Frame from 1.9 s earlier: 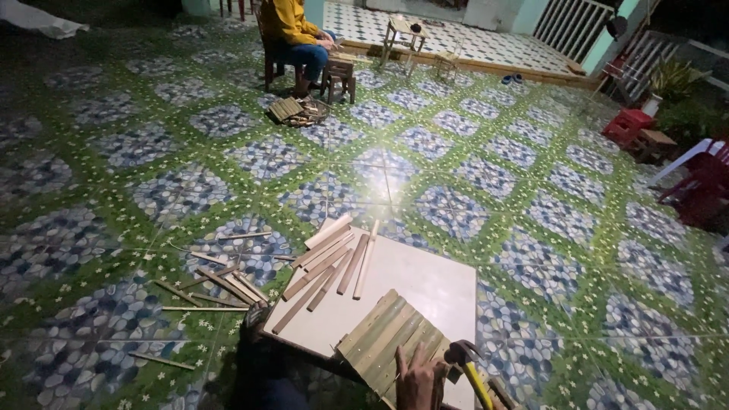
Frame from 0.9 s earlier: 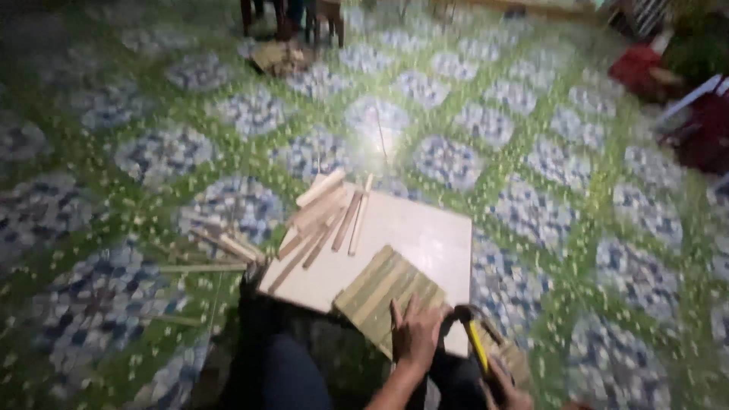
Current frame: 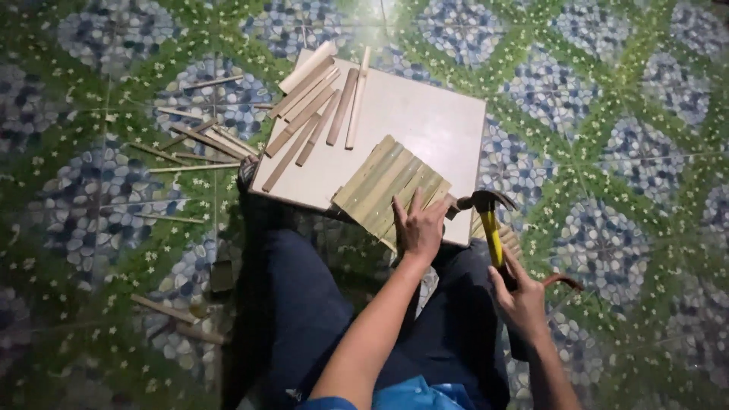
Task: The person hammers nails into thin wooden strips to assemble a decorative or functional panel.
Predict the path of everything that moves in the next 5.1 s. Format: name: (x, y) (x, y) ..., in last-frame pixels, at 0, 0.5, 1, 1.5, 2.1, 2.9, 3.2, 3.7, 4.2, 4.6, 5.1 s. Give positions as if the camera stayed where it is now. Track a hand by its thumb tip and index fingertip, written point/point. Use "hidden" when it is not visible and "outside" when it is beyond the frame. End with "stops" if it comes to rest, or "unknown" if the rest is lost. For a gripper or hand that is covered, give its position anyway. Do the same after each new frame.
claw hammer with yellow and black handle: (493, 241) (491, 246) (505, 248) (498, 237) (498, 229) (501, 230) (502, 230) (490, 232) (489, 229) (486, 229) (491, 222)
left hand: (441, 214)/(450, 198) (444, 207)/(456, 194) (452, 192)/(455, 179) (455, 193)/(461, 182) (456, 196)/(459, 187) (458, 197)/(456, 193) (456, 197)/(457, 192) (458, 196)/(456, 197) (448, 199)/(449, 197) stops
right hand: (495, 275)/(506, 248) (491, 279)/(503, 253) (500, 277)/(514, 254) (490, 261)/(505, 242) (490, 255)/(503, 234) (495, 256)/(509, 232) (495, 257)/(509, 234) (489, 258)/(499, 234) (485, 261)/(494, 233) (484, 257)/(492, 232) (485, 252)/(494, 224)

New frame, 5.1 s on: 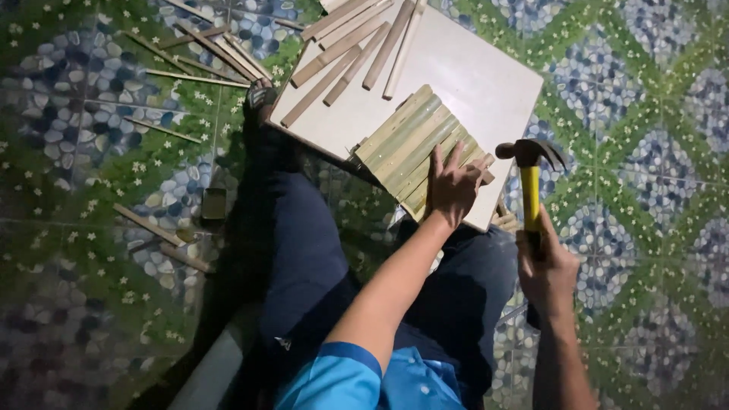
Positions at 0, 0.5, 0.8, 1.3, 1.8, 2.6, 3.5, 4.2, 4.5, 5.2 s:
claw hammer with yellow and black handle: (531, 203) (517, 207) (531, 201) (515, 204) (523, 199) (528, 203) (526, 205) (527, 209) (520, 208) (516, 205)
left hand: (485, 172)/(483, 168) (484, 170)/(483, 167) (483, 171)/(486, 162) (482, 168)/(480, 164) (481, 166)/(482, 158) (486, 163)/(485, 161) (482, 181)/(480, 160) (476, 174)/(460, 138) (465, 165)/(456, 136) (480, 181)/(460, 135)

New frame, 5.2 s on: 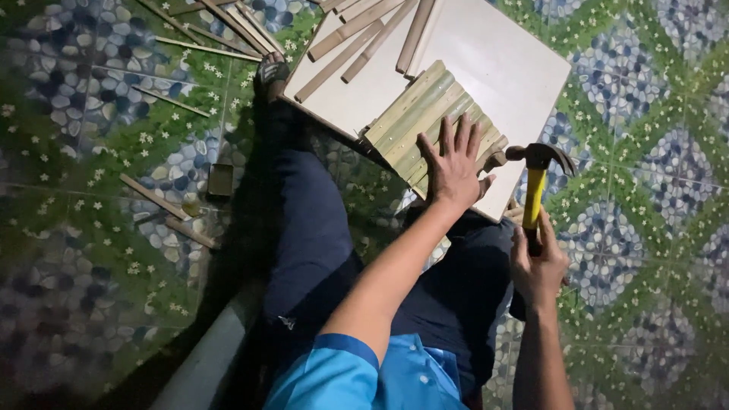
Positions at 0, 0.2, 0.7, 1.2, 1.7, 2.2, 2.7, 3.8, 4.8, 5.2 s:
claw hammer with yellow and black handle: (532, 202) (534, 201) (529, 200) (540, 196) (515, 163) (519, 168) (532, 190) (540, 235) (541, 240) (541, 243)
bamboo slat panel: (434, 129) (433, 130) (433, 129) (434, 130) (431, 133) (438, 139) (450, 158) stops
left hand: (494, 174)/(478, 124) (485, 172)/(476, 124) (480, 170)/(478, 125) (471, 165)/(478, 127) (473, 173)/(474, 129) (478, 186)/(481, 143) (485, 208)/(491, 165) (477, 189)/(494, 159) (482, 190)/(493, 161) (481, 196)/(494, 158)
right hand: (519, 228)/(540, 207) (518, 228)/(541, 204) (516, 227)/(536, 203) (522, 222)/(546, 201) (487, 173)/(499, 177) (492, 187)/(503, 191) (513, 205)/(519, 212) (526, 254)/(537, 243) (527, 261)/(533, 251) (527, 262)/(533, 253)

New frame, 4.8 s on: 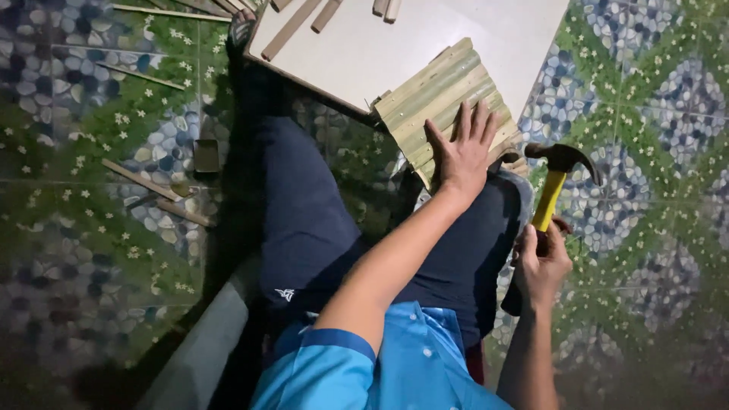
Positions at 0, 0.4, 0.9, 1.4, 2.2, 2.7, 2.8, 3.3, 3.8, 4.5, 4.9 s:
bamboo slat panel: (447, 114) (448, 114) (447, 113) (451, 111) (446, 110) (448, 110) (447, 110) (450, 109) (450, 109) (442, 97) (449, 93)
left hand: (481, 152)/(494, 118) (481, 159)/(496, 115) (478, 165)/(495, 113) (478, 158)/(497, 112) (480, 153)/(493, 112) (473, 143)/(495, 112) (473, 142)/(494, 111) (473, 150)/(496, 112) (481, 156)/(498, 113) (495, 150)/(509, 115) (503, 147)/(513, 111)

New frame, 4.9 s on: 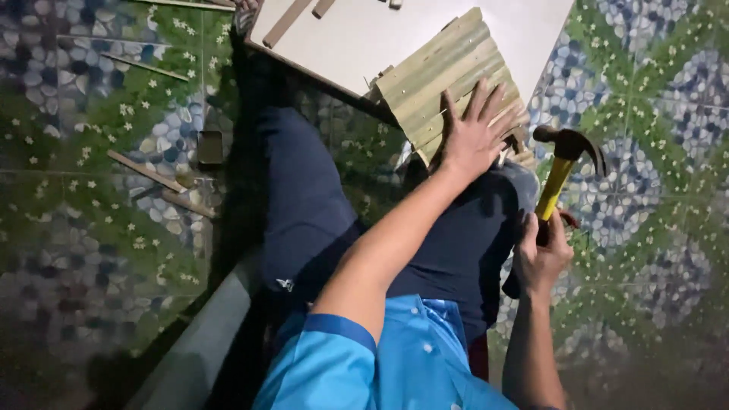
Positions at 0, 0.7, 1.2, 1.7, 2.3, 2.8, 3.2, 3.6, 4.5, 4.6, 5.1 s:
claw hammer with yellow and black handle: (550, 194) (548, 195) (548, 182) (560, 172) (561, 172) (556, 151) (555, 129) (542, 135) (552, 192) (540, 194) (560, 186)
left hand: (508, 141)/(519, 105) (503, 137)/(517, 103) (496, 138)/(514, 105) (497, 139)/(514, 106) (494, 139)/(513, 105) (498, 141)/(514, 108) (496, 143)/(511, 108) (494, 151)/(509, 122) (496, 153)/(510, 118) stops
right hand: (534, 220)/(548, 205) (531, 222)/(545, 207) (536, 211)/(549, 192) (546, 202)/(558, 182) (547, 201)/(558, 180) (523, 165)/(537, 165) (512, 146)/(535, 141) (504, 152)/(531, 154) (542, 218)/(553, 200) (535, 221)/(542, 203) (553, 217)/(565, 195)

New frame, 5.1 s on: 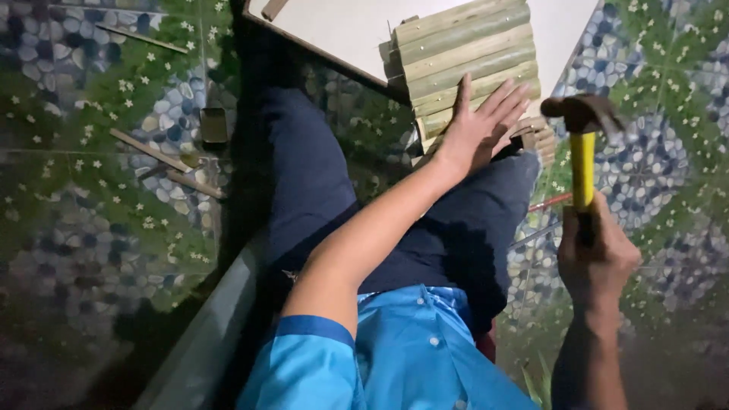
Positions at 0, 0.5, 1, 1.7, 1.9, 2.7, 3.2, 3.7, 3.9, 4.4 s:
claw hammer with yellow and black handle: (583, 177) (608, 184) (596, 188) (583, 182) (574, 177) (588, 179) (569, 173) (601, 170) (595, 174) (577, 171)
left hand: (511, 134)/(527, 98) (508, 134)/(519, 92) (522, 134)/(511, 68) (492, 119)/(493, 52) (492, 113)/(496, 53) (483, 109)/(497, 53) stops
right hand: (573, 210)/(588, 187) (593, 216)/(613, 191) (582, 222)/(596, 203) (573, 213)/(585, 194) (563, 207)/(570, 191) (573, 212)/(579, 186) (558, 204)/(569, 184) (580, 200)/(598, 179) (574, 198)/(582, 183) (567, 199)/(566, 191)

